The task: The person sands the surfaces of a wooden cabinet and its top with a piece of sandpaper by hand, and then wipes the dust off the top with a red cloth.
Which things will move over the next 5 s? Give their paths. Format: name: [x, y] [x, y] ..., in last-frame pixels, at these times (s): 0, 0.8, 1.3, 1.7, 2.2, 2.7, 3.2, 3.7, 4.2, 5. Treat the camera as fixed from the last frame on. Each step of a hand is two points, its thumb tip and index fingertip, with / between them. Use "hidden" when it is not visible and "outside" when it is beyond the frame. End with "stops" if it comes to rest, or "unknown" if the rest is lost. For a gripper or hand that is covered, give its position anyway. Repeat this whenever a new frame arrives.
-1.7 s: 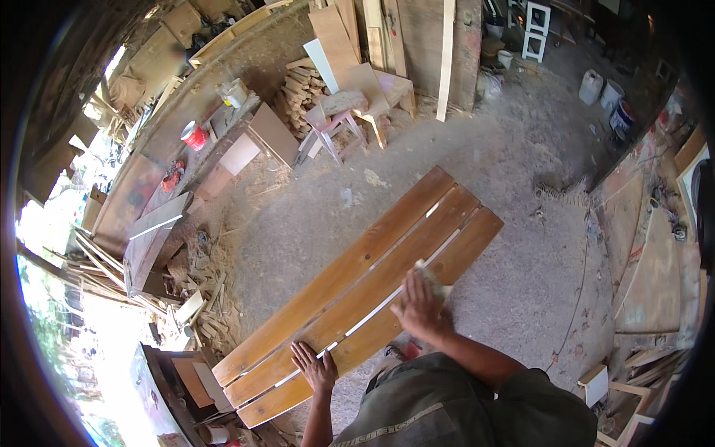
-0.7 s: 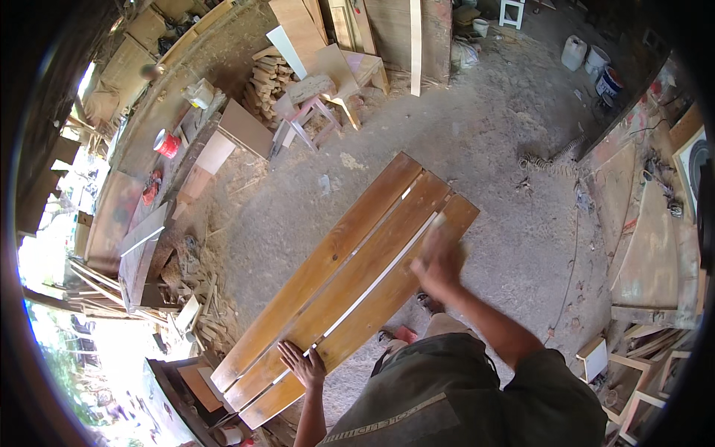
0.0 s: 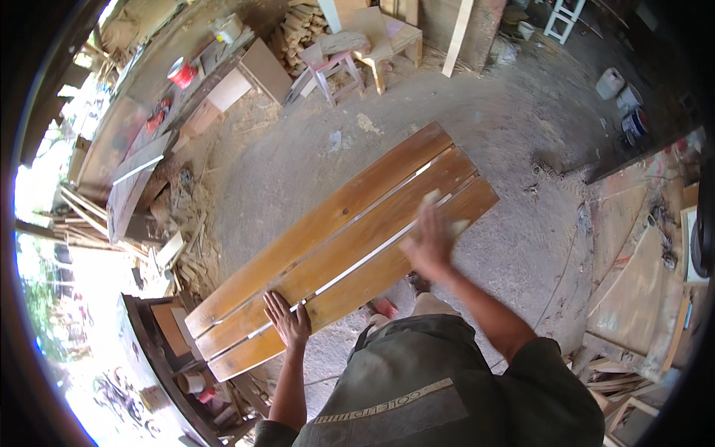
sheet of sandpaper: [440, 217] [344, 288] [221, 359] [285, 295] [223, 326] [242, 320] [256, 305] [279, 304] [313, 286] [460, 163]
left hand: [300, 303]/[272, 292] [299, 349]/[272, 336] [263, 413]/[257, 415] [222, 373]/[212, 376] [214, 362]/[226, 360] [214, 362]/[214, 359] [215, 362]/[207, 366] [223, 358]/[212, 356] [247, 316]/[225, 311] [261, 302]/[237, 296]
right hand: [405, 244]/[424, 209] [364, 318]/[329, 299] [232, 383]/[215, 367] [301, 322]/[276, 302] [232, 350]/[213, 332] [255, 345]/[234, 327] [265, 330]/[244, 311] [285, 327]/[269, 309] [306, 306]/[300, 280] [415, 184]/[432, 160]

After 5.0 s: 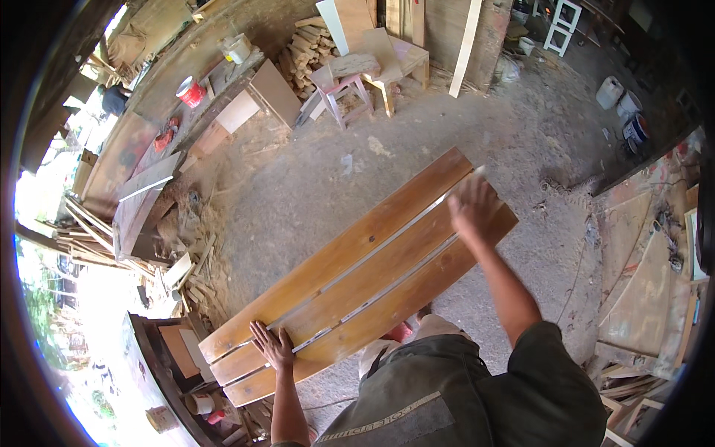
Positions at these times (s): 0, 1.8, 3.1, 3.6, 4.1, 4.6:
sheet of sandpaper: [478, 188] [472, 171] [462, 157] [470, 149] [476, 147] [315, 265]
right hand: [436, 211]/[452, 186] [444, 190]/[460, 166] [437, 180]/[446, 156] [440, 167]/[459, 145] [456, 164]/[465, 143] [324, 291]/[308, 265]

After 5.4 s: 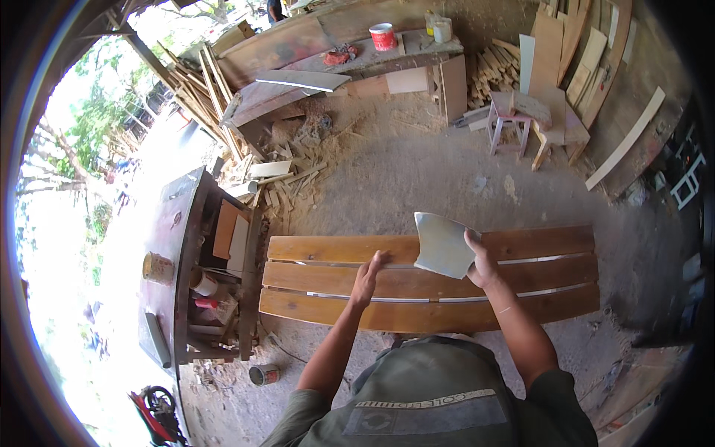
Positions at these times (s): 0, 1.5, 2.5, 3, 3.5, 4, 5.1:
sheet of sandpaper: [442, 245] [354, 254] [321, 263] [377, 264] [391, 271] [373, 261] [360, 262]
left hand: [378, 255]/[389, 252] [380, 263]/[366, 242] [353, 262]/[335, 246] [386, 265]/[369, 249] [404, 270]/[386, 252] [398, 263]/[379, 247] [366, 263]/[346, 245]
right hand: [467, 231]/[452, 230] [537, 255]/[551, 235] [542, 252]/[553, 233] [515, 244]/[535, 229] [504, 242]/[525, 227] [506, 242]/[526, 227] [514, 239]/[532, 223]

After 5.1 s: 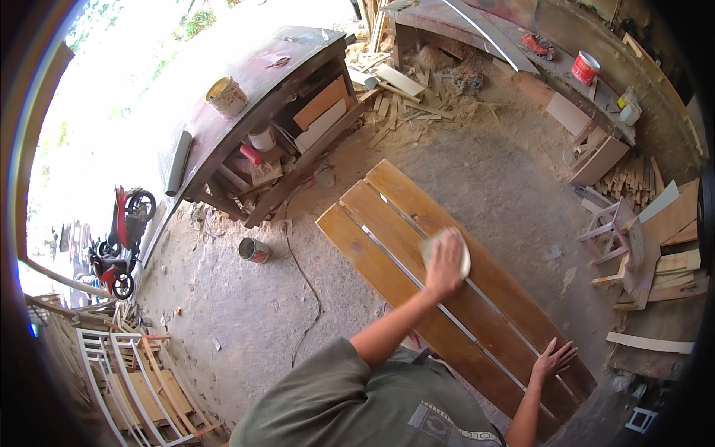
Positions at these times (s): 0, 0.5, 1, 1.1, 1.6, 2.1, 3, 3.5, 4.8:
sheet of sandpaper: [447, 254] [442, 247] [401, 195] [377, 167] [358, 186] [354, 192] [361, 221] [334, 215] [412, 265]
left hand: [450, 257]/[448, 228] [449, 254]/[447, 223] [414, 207]/[410, 181] [403, 182]/[389, 160] [382, 200]/[370, 177] [388, 207]/[376, 186] [385, 240]/[377, 214] [365, 229]/[346, 210] [405, 276]/[404, 247]

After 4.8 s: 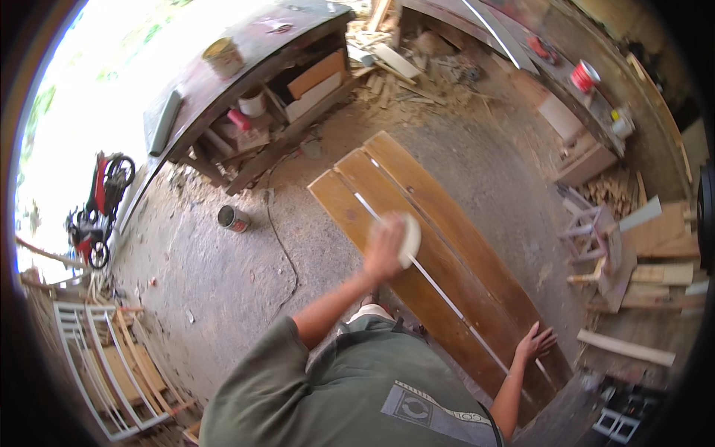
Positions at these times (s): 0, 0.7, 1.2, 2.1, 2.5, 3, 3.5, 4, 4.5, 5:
sheet of sandpaper: [399, 238] [442, 242] [518, 330] [488, 267] [566, 362] [566, 380] [554, 383] [540, 405] [531, 418] [507, 359]
left hand: [392, 249]/[392, 220] [436, 263]/[452, 234] [509, 347]/[526, 328] [432, 226]/[418, 204] unknown
right hand: [536, 322]/[553, 327] [543, 346]/[558, 348] [537, 390]/[555, 387] [460, 266]/[479, 246] [548, 337]/[559, 339] [554, 358]/[567, 364] [539, 365]/[551, 371] [524, 393]/[537, 398] [525, 406]/[536, 415] [480, 366]/[507, 355]

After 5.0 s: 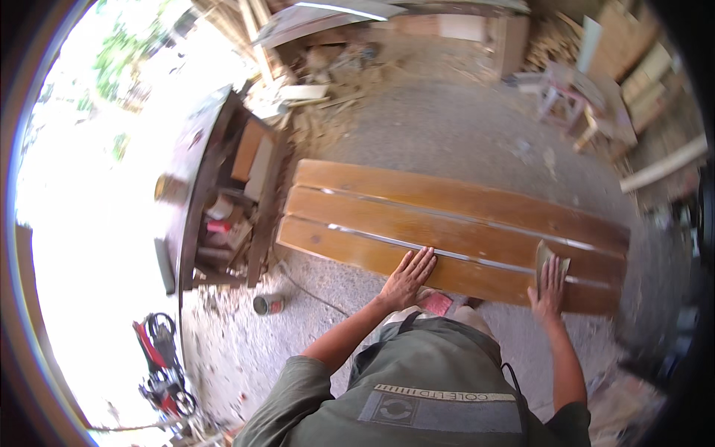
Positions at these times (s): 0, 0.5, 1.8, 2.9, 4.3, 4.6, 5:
sheet of sandpaper: [551, 266] [398, 255] [302, 207] [446, 252] [643, 293] [610, 259] [577, 245]
left hand: [435, 293]/[434, 256] [301, 248]/[283, 233] [318, 333]/[308, 339] [358, 238]/[332, 220] unknown
right hand: [530, 290]/[548, 262] [394, 285]/[391, 251] [317, 222]/[303, 212] [470, 271]/[442, 255] [644, 304]/[642, 290] [618, 272]/[613, 255] [596, 255]/[581, 251]

